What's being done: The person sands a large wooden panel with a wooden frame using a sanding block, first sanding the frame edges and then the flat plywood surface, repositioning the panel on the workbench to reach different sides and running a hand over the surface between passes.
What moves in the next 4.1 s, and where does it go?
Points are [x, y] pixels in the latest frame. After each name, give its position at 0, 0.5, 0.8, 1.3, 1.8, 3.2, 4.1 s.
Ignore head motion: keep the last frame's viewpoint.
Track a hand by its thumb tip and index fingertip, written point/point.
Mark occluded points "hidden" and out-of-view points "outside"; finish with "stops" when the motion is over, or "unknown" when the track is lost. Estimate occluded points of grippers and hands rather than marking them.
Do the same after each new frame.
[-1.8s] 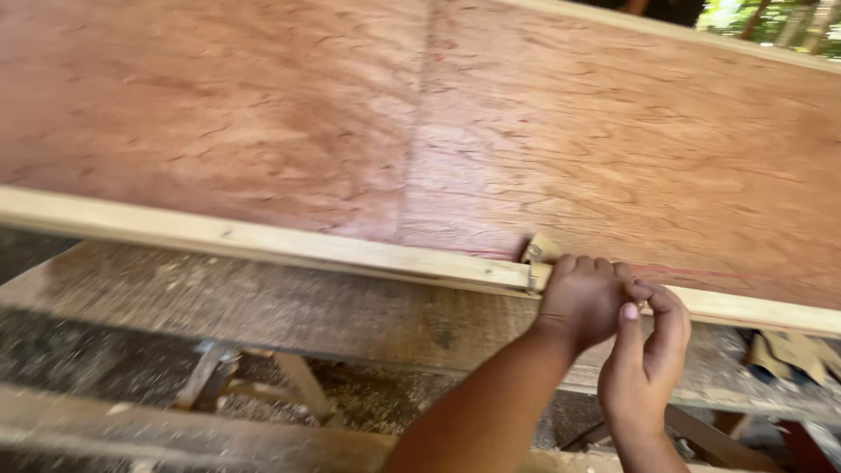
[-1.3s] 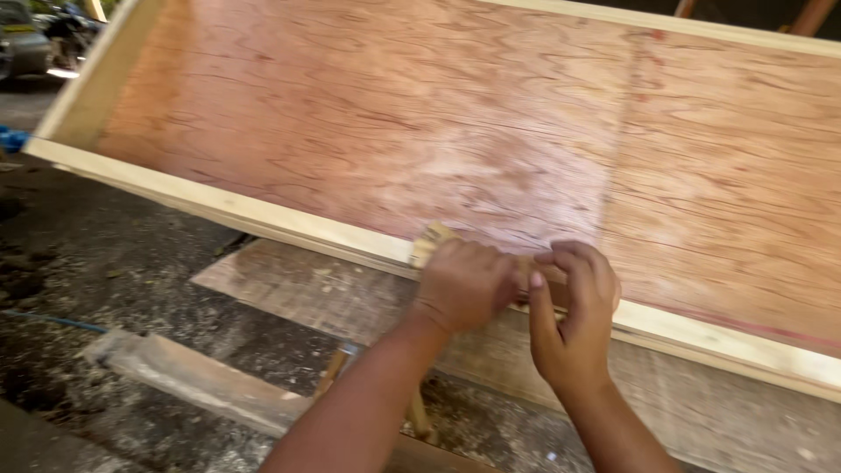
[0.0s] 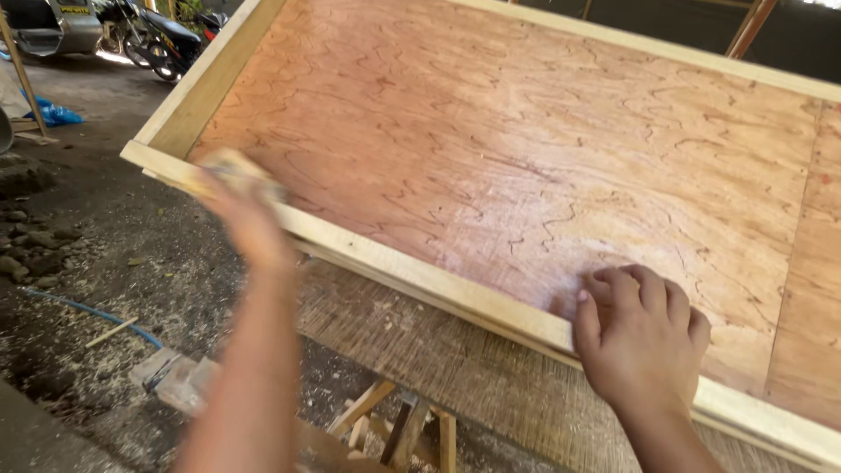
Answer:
tan sandpaper sheet: [236, 181] [299, 211] [308, 229] [300, 209] [457, 283] [488, 304] [622, 364]
left hand: [254, 174]/[190, 159] [298, 198]/[265, 214] [339, 214]/[265, 220] [312, 199]/[316, 186] [480, 256]/[476, 258] [504, 290]/[487, 292] [645, 396]/[620, 349]
right hand: [584, 301]/[604, 278] [589, 304]/[604, 287] [581, 302]/[598, 278] [586, 303]/[613, 272] [791, 419]/[805, 397] outside outside

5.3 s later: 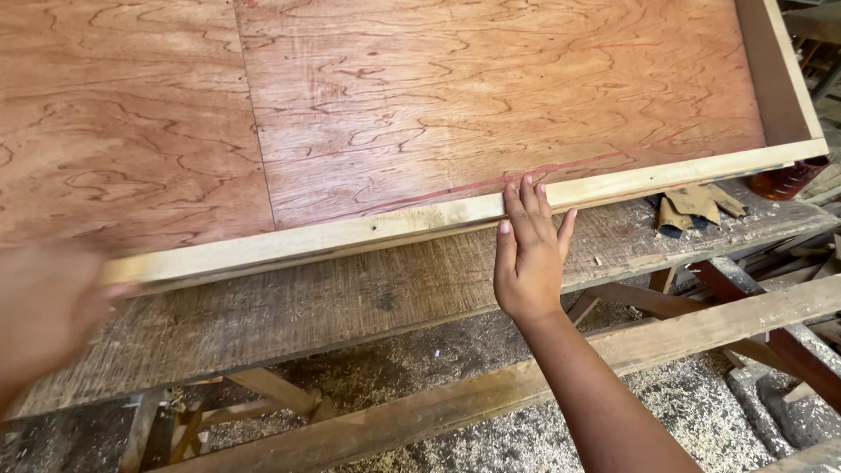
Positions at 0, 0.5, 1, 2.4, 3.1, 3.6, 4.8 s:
tan sandpaper sheet: [108, 272] [413, 213] [231, 255] outside [461, 202] outside [420, 212]
left hand: [136, 284]/[106, 278] [484, 220]/[461, 188] [271, 260]/[258, 237] outside [522, 190]/[501, 195] [34, 264]/[34, 270] [480, 229]/[454, 205]
right hand: [506, 223]/[508, 185] [511, 222]/[515, 182] [513, 219]/[523, 182] [520, 211]/[529, 179] [541, 207]/[546, 172] [275, 225]/[273, 181] [567, 227]/[581, 173]

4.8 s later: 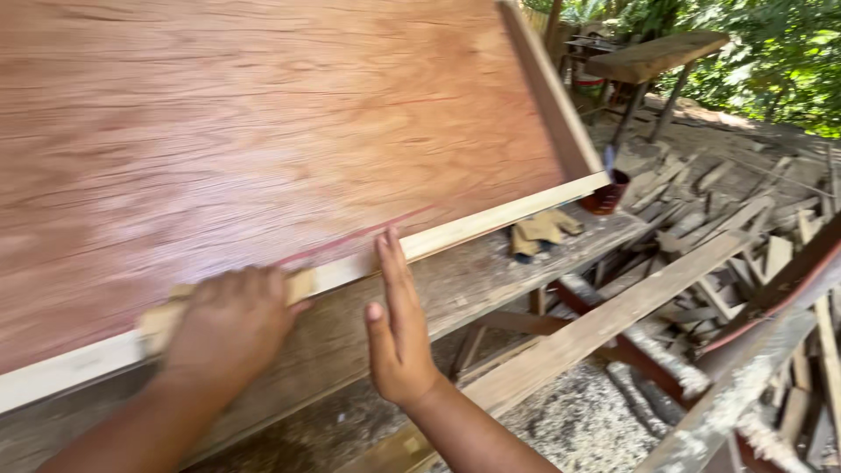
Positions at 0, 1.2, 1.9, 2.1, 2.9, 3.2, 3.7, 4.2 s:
tan sandpaper sheet: [223, 302] [246, 301] [295, 285] [469, 221] [434, 231] [512, 208] [430, 235] [495, 203]
left hand: [304, 306]/[269, 285] [298, 293]/[273, 286] [337, 274]/[324, 279] [508, 208]/[497, 205] [343, 194]/[315, 193] [347, 196]/[319, 206] [354, 184]/[333, 212] [351, 189]/[332, 218]
right hand: [371, 303]/[383, 240] [486, 261]/[500, 218] [504, 268]/[506, 222] [576, 242]/[578, 199] [421, 254]/[418, 225] [502, 227]/[503, 208] [426, 253]/[418, 239] [513, 212]/[521, 177]

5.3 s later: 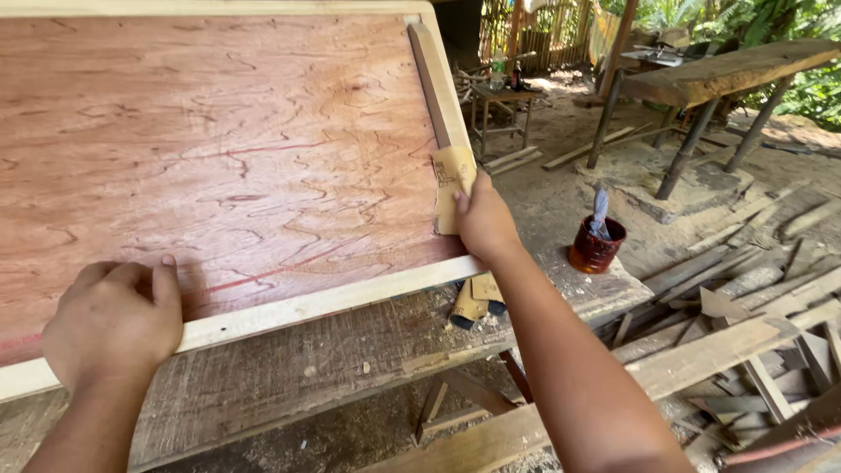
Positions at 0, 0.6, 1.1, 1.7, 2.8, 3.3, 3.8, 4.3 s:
tan sandpaper sheet: [453, 187] [435, 153] [483, 257] [469, 234] [440, 271] [62, 368] [408, 276] [130, 347]
left hand: [161, 268]/[146, 280] [296, 273]/[279, 266] [292, 268]/[278, 279] [295, 265]/[280, 275] [310, 268]/[291, 269] [178, 279]/[196, 268] [478, 252]/[477, 214] [226, 353]/[195, 317]
right hand: [460, 191]/[478, 175] [445, 155]/[463, 125] [509, 247]/[485, 228] [492, 250]/[491, 229] [436, 284]/[423, 239] [159, 348]/[157, 322] [439, 276]/[458, 239] [386, 272]/[398, 232]

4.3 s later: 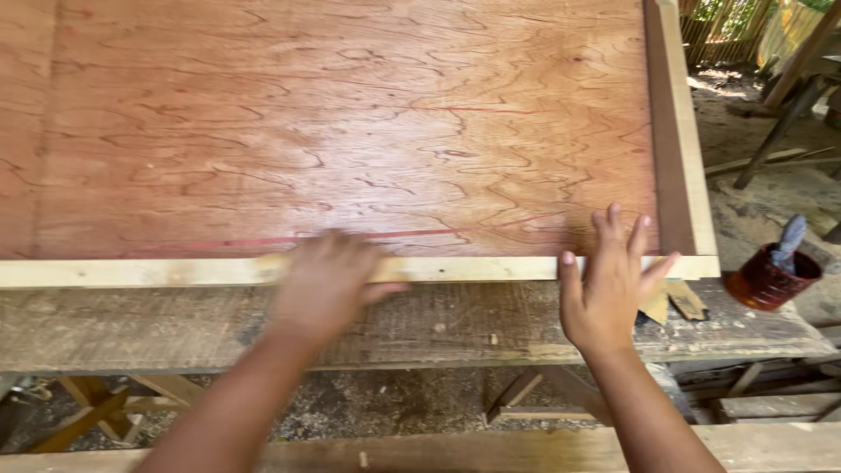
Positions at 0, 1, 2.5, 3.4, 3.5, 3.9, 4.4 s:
tan sandpaper sheet: [328, 268] [468, 271] [551, 265] [241, 271] [202, 271] [534, 268] [405, 279]
left hand: [404, 295]/[375, 255] [550, 289]/[518, 263] [616, 286]/[574, 266] [266, 290]/[246, 273] [253, 293]/[236, 274] [607, 287]/[558, 269] [446, 271]/[438, 285]
right hand: [567, 256]/[589, 218] [629, 275]/[617, 226] [748, 291]/[694, 264] [741, 290]/[696, 266] [739, 290]/[697, 265] [739, 293]/[697, 267] [679, 274]/[710, 257]

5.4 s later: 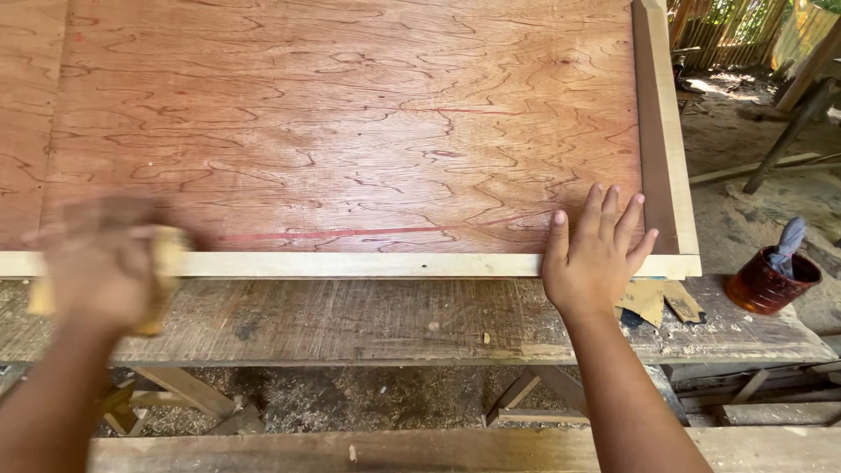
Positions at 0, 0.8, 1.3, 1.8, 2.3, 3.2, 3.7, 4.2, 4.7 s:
tan sandpaper sheet: [118, 276] [600, 258] [454, 254] hidden hidden hidden hidden [504, 288] [472, 286]
left hand: [170, 241]/[156, 210] [643, 277]/[724, 237] [484, 300]/[534, 284] [512, 309]/[567, 297] [384, 294]/[442, 307] [292, 304]/[345, 300] [516, 304]/[557, 290] [465, 337]/[490, 321] [448, 321]/[500, 296]
right hand: [562, 215]/[601, 185] [776, 335]/[797, 309] [736, 326]/[754, 309] [685, 338]/[704, 320] [597, 364]/[631, 340] [565, 370]/[597, 344] [637, 369]/[621, 337] [563, 292]/[564, 284] [461, 332]/[462, 314]

